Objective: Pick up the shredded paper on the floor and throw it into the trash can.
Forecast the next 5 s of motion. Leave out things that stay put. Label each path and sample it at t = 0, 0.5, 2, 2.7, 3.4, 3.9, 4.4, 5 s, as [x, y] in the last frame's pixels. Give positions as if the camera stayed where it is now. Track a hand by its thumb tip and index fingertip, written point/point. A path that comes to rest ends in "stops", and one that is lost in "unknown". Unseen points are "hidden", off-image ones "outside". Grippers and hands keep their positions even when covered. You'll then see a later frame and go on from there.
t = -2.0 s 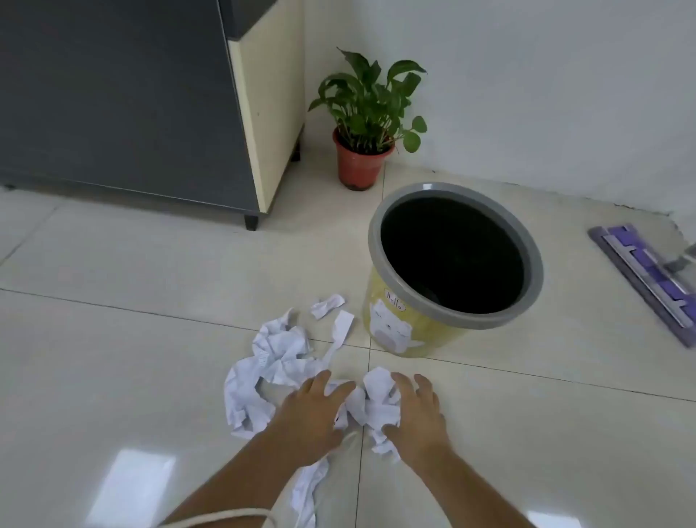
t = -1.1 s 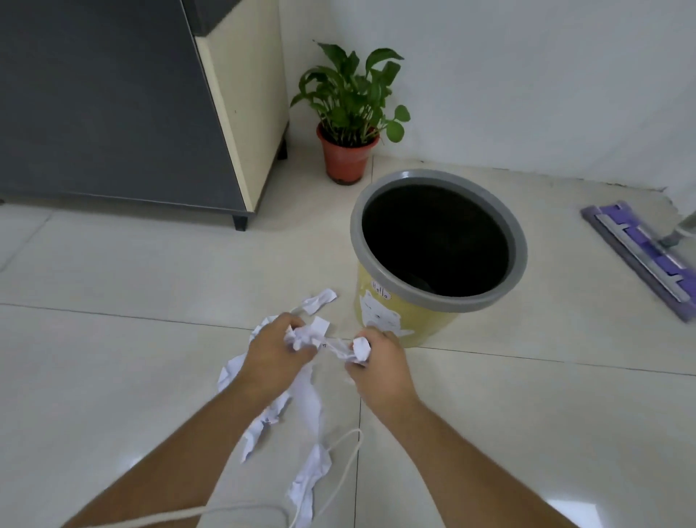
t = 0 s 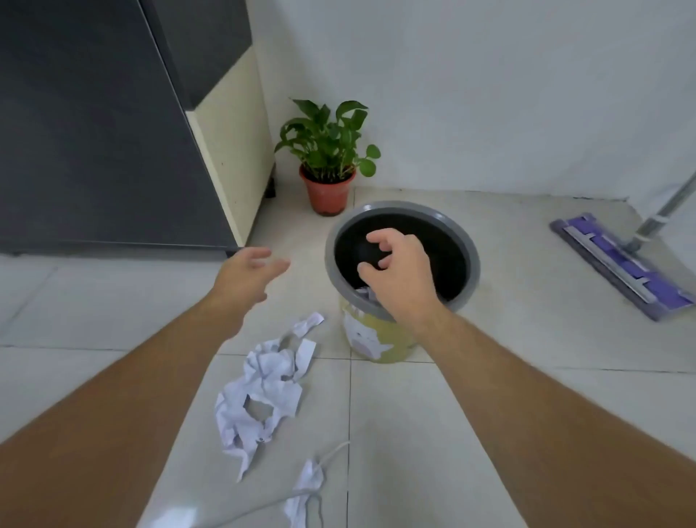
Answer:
large bunch of crumpled white paper: [264, 389] [259, 385] [398, 200] [386, 290] stops
torn white paper strips: [304, 490] [304, 490] [304, 490] [304, 490] [304, 490] [288, 472] [274, 239] [410, 195]
left hand: [288, 258]/[276, 255] [257, 446]/[255, 362] [397, 211]/[389, 201] [350, 273]/[341, 219] [273, 483]/[285, 429] [271, 461]/[270, 433] [290, 245]/[271, 231] [409, 217]/[384, 198]
right hand: [362, 264]/[368, 232] [278, 402]/[287, 350] [398, 199]/[407, 179] [396, 241]/[392, 225] [297, 493]/[300, 449] [320, 449]/[318, 440] [311, 247]/[315, 245] [442, 208]/[442, 204]

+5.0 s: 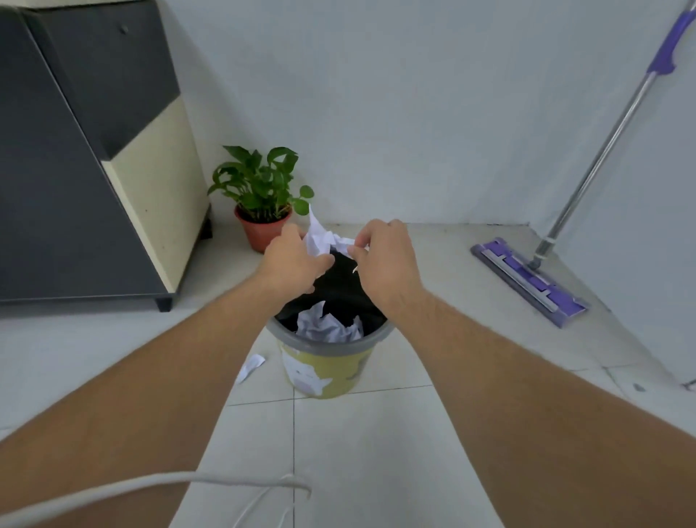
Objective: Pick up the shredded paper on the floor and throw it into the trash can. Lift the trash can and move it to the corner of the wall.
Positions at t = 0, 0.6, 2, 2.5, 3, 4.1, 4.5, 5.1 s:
small white paper scrap: [250, 367] [250, 367] [299, 243] hidden hidden hidden hidden hidden
left hand: [331, 255]/[308, 239] [242, 362]/[240, 334] [309, 259]/[313, 238] [281, 278]/[263, 256] [271, 304]/[263, 294] unknown
right hand: [358, 246]/[359, 242] [268, 278]/[277, 262] [369, 242]/[377, 230] [380, 267]/[392, 254] [386, 323]/[395, 297] unknown

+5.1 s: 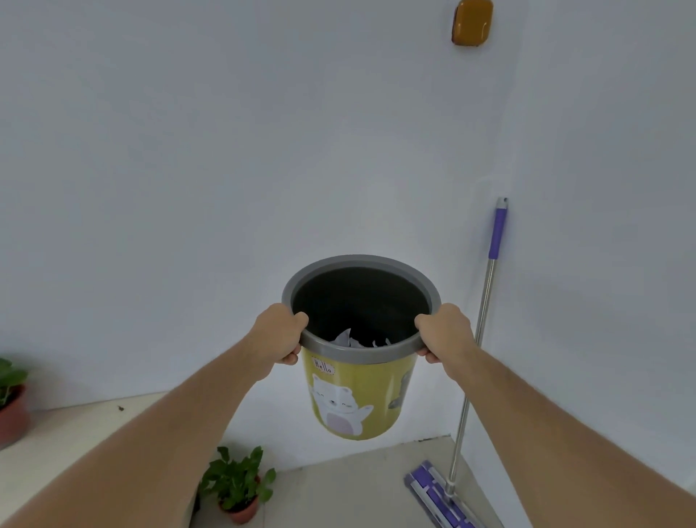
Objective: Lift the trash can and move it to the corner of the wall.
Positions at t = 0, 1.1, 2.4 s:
left hand: [297, 320]/[304, 326] [347, 301]/[347, 300] [336, 494]/[335, 488]
right hand: [419, 319]/[422, 321] [420, 303]/[425, 295] [386, 501]/[390, 487]

